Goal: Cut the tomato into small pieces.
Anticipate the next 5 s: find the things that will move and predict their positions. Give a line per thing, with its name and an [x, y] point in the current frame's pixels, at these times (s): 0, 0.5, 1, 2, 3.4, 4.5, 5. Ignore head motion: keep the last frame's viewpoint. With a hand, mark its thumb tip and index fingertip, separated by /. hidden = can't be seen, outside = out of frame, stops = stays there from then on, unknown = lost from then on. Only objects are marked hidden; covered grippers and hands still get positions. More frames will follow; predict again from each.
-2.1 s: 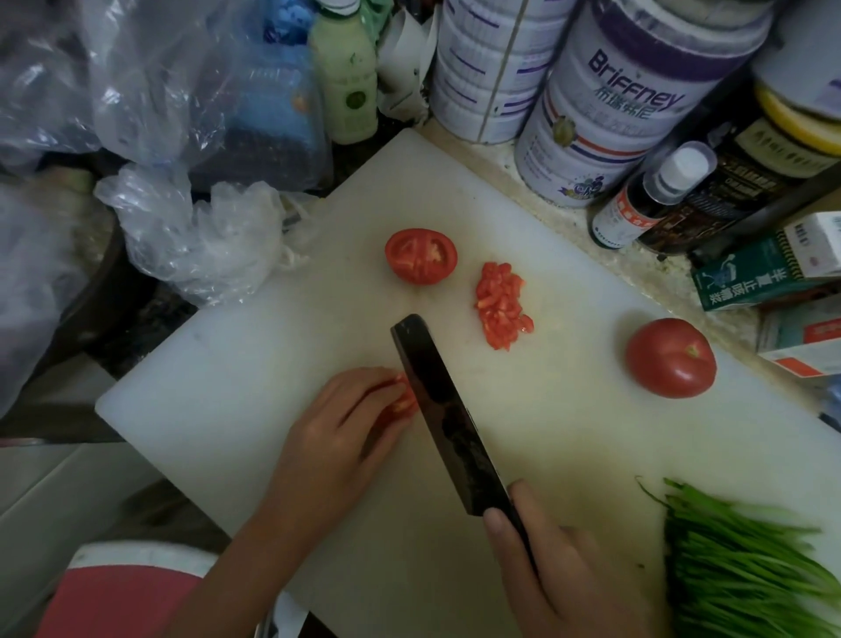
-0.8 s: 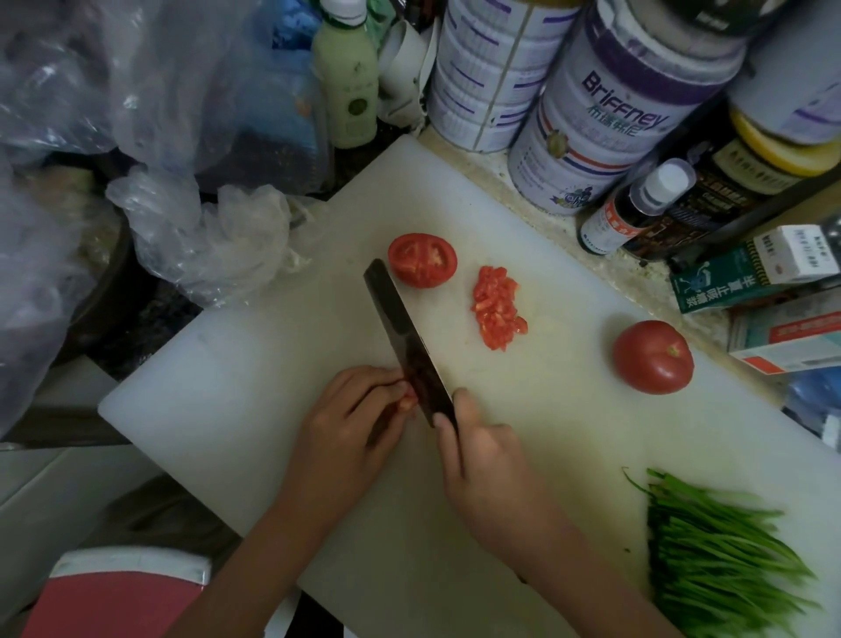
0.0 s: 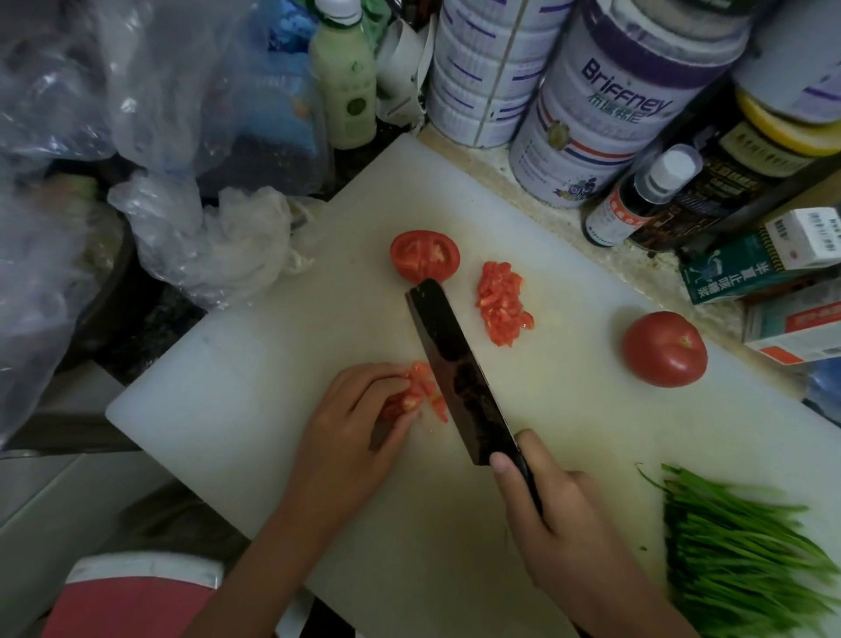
black kitchen knife: [467, 388] [449, 381] [439, 376] [443, 395] [444, 375] [411, 387] [405, 354]
left hand: [410, 404]/[405, 383] [408, 403]/[404, 384] [409, 402]/[407, 385] [404, 406]/[402, 387] [394, 408]/[396, 391] [393, 404]/[394, 397] [392, 403]/[394, 399]
right hand: [497, 469]/[498, 477] [474, 460]/[480, 468] [454, 439]/[464, 440] [478, 481]/[470, 454] [466, 442]/[471, 454] [424, 451]/[429, 424] [423, 402]/[424, 379]

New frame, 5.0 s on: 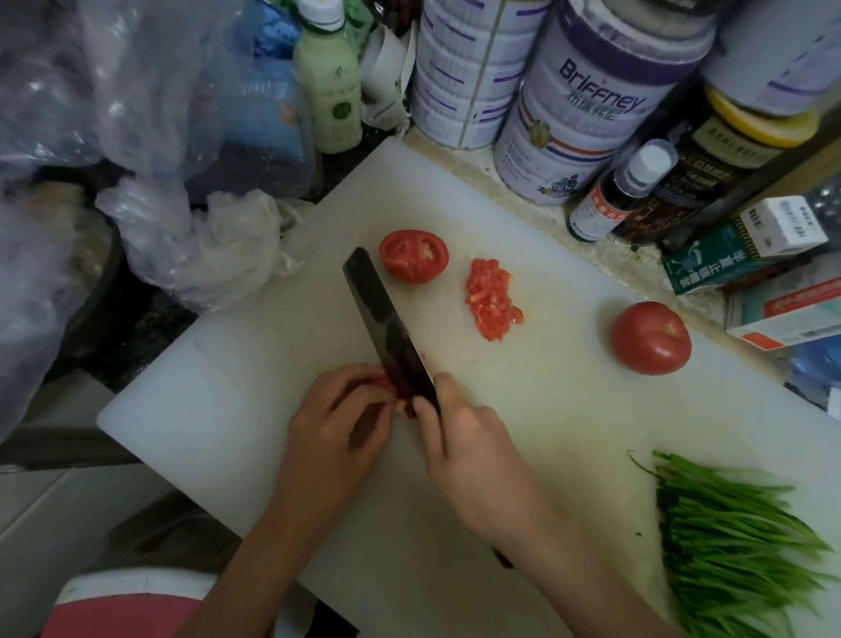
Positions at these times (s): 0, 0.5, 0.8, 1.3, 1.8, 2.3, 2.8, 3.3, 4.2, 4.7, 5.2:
black kitchen knife: [398, 349] [430, 376] [425, 390] [405, 399] [418, 415] [429, 383] [403, 391] [401, 390] [372, 367] [387, 366] [393, 378]
chopped tomato pieces: [398, 396] [373, 397] [376, 397] [400, 384] [384, 392] [374, 400] [371, 396] [376, 394] [411, 379] [417, 375] [378, 383]
left hand: [387, 399]/[388, 395] [388, 401]/[388, 383] [383, 411]/[373, 376] [381, 404]/[377, 381] [383, 402]/[378, 384] [375, 406]/[374, 386] [369, 403]/[365, 385] stops
right hand: [417, 395]/[418, 374] [459, 454]/[467, 462] [463, 471]/[470, 481] [420, 459]/[429, 442] [432, 510]/[449, 463] [446, 445]/[449, 432] [438, 467]/[440, 472] [426, 461]/[437, 471] [385, 429]/[395, 384] [409, 418]/[413, 380] [416, 451]/[426, 447]

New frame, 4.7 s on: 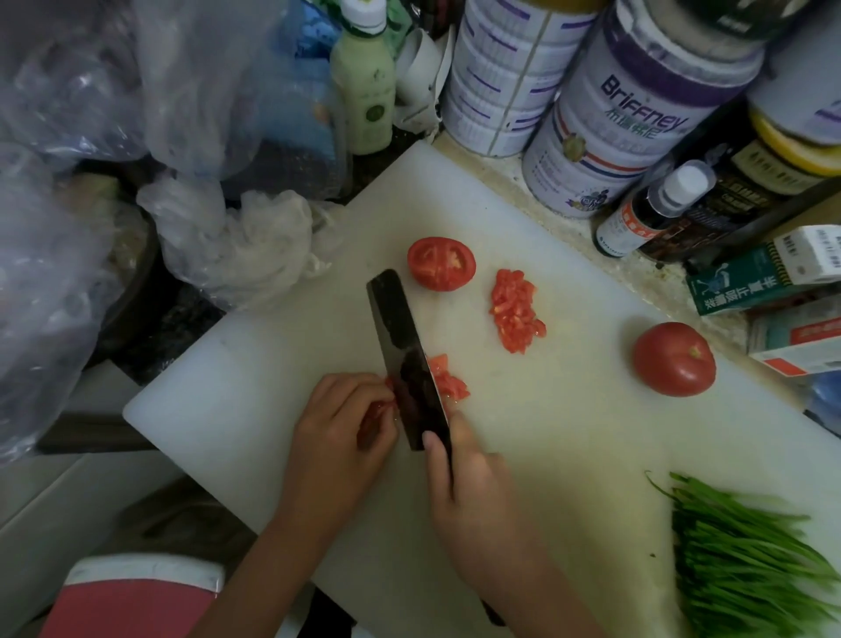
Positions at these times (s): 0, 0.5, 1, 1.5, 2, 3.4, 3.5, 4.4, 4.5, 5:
black kitchen knife: [411, 375] [421, 389] [433, 409] [414, 409] [399, 410] [396, 407] [394, 405] [394, 386] [409, 395] [388, 415]
chopped tomato pieces: [439, 384] [400, 391] [386, 398] [380, 398] [422, 392] [429, 393] [422, 393] [436, 383] [442, 381] [427, 393]
left hand: [385, 406]/[387, 400] [385, 409]/[389, 395] [362, 440]/[353, 411] [376, 415]/[358, 383] [379, 410]/[374, 395] [367, 417]/[364, 400] [369, 417]/[365, 402] [363, 414]/[364, 407] [363, 413]/[363, 404] [352, 419]/[354, 405]
right hand: [432, 429]/[436, 389] [442, 464]/[451, 460] [469, 509]/[470, 498] [453, 507]/[452, 497] [419, 475]/[423, 450] [424, 489]/[423, 454] [412, 494]/[421, 463] [425, 444]/[426, 395] [434, 461]/[435, 428] [423, 502]/[432, 483]

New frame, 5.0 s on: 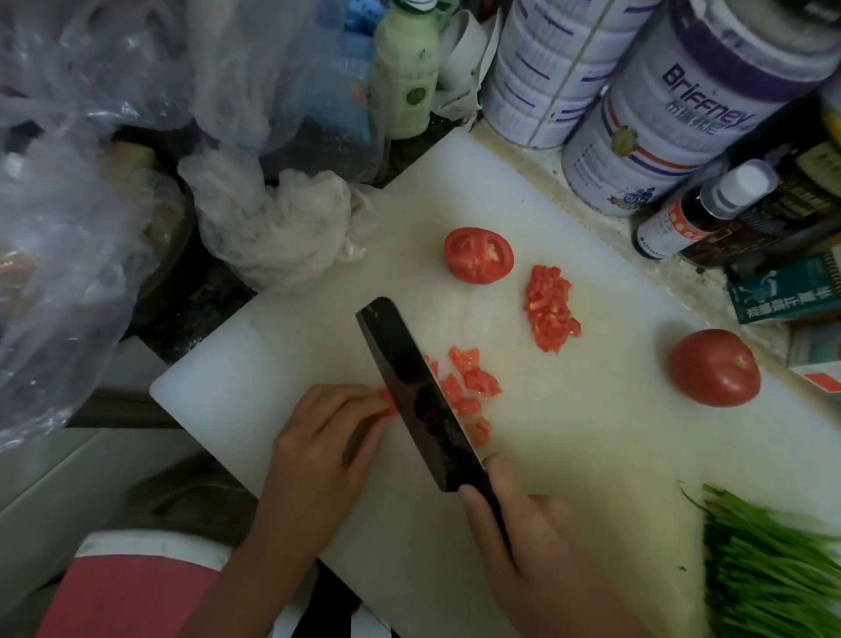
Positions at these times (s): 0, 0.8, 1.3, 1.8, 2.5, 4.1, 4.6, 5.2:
black kitchen knife: [426, 409] [418, 423] [430, 423] [415, 409] [416, 436] [520, 435] [501, 435] [478, 434]
chopped tomato pieces: [460, 389] [449, 388] [453, 389] [450, 389] [448, 389] [467, 414] [461, 426] hidden
left hand: [383, 411]/[383, 397] [380, 402]/[379, 394] [377, 405]/[377, 399] [366, 410]/[371, 400] [360, 407]/[366, 403] [476, 370]/[462, 336] [480, 367]/[487, 349] [476, 378]/[479, 343]
right hand: [462, 502]/[470, 482] [431, 491]/[450, 473] [477, 519]/[467, 489] [433, 503]/[439, 463] [438, 510]/[453, 528] [561, 513]/[526, 483] unknown

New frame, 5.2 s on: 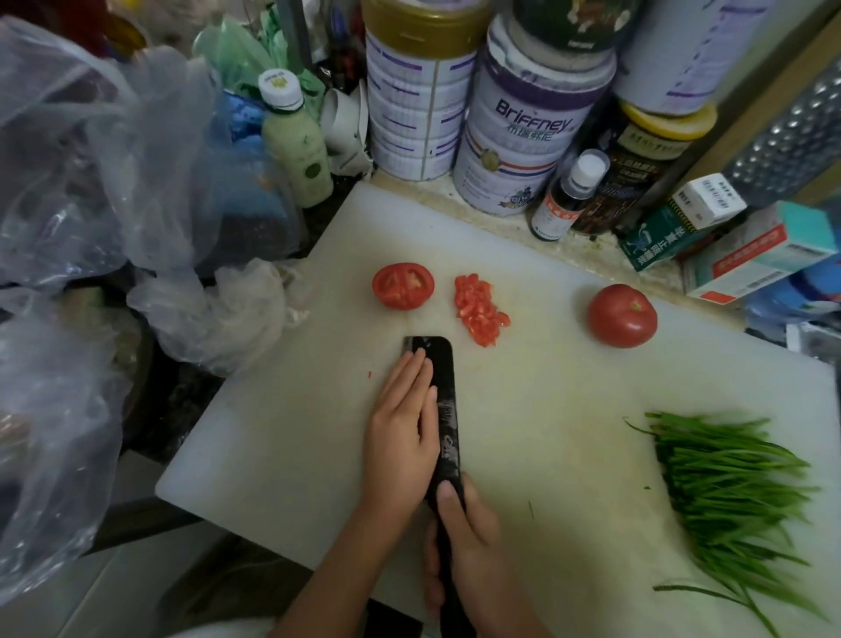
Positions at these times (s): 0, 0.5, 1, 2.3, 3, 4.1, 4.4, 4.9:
black kitchen knife: [444, 434] [513, 366] [540, 311] [413, 444] [485, 412] [523, 361] [545, 317] [551, 316]
left hand: [429, 388]/[427, 358] [496, 320]/[488, 290] [504, 278]/[491, 253] [312, 410]/[302, 389] [354, 418]/[347, 392] [371, 406]/[359, 405] [419, 322]/[375, 275] [415, 320]/[391, 269]
right hand: [432, 483]/[414, 480] [515, 413]/[506, 438] [551, 339]/[548, 368] [454, 478]/[464, 496] [534, 458]/[526, 449] [567, 392]/[561, 388] [587, 363]/[585, 369] [591, 361]/[589, 370]

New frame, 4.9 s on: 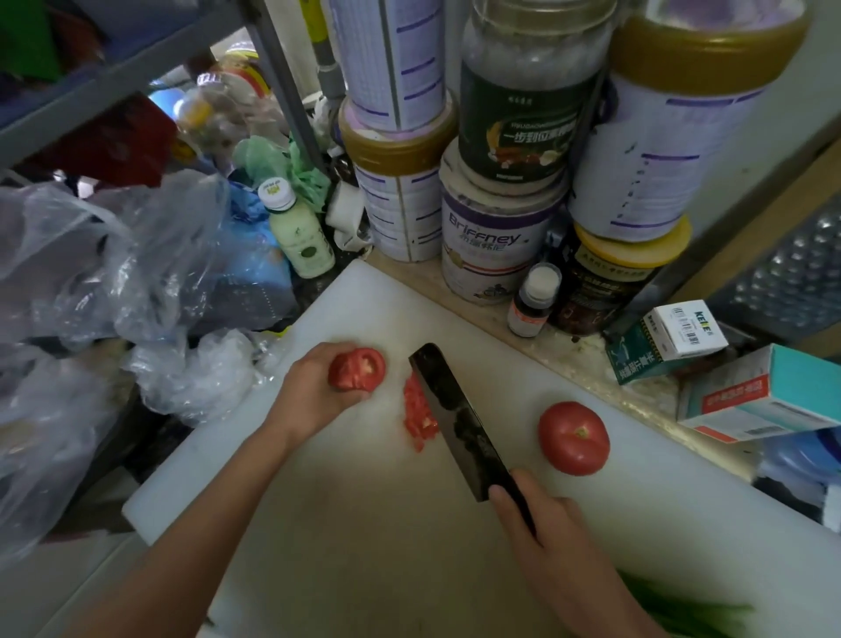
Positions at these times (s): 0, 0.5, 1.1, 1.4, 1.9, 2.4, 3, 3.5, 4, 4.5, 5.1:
black kitchen knife: [463, 431] [386, 482] [316, 559] [311, 555] [303, 557] [321, 541] [338, 472] [331, 510] [300, 474] [385, 459] [407, 484]
cut tomato half: [357, 370] [335, 464] [317, 505] [308, 507] [299, 508] [304, 503] [316, 495] [316, 499] [293, 503] [338, 409] [360, 380]
left hand: [367, 399]/[355, 347] [347, 493]/[342, 436] [324, 539]/[320, 476] [327, 537]/[314, 486] [314, 537]/[315, 483] [312, 532]/[309, 483] [327, 525]/[313, 482] [327, 528]/[310, 491] [315, 526]/[301, 482] [350, 432]/[350, 392] [345, 421]/[347, 375]
right hand: [487, 491]/[490, 498] [399, 556]/[408, 567] outside outside/[325, 637] outside/[318, 633] [323, 608]/[348, 632] [347, 584]/[351, 532] [323, 590]/[343, 581] [298, 550]/[306, 553] [385, 527]/[390, 543] [412, 556]/[413, 564]

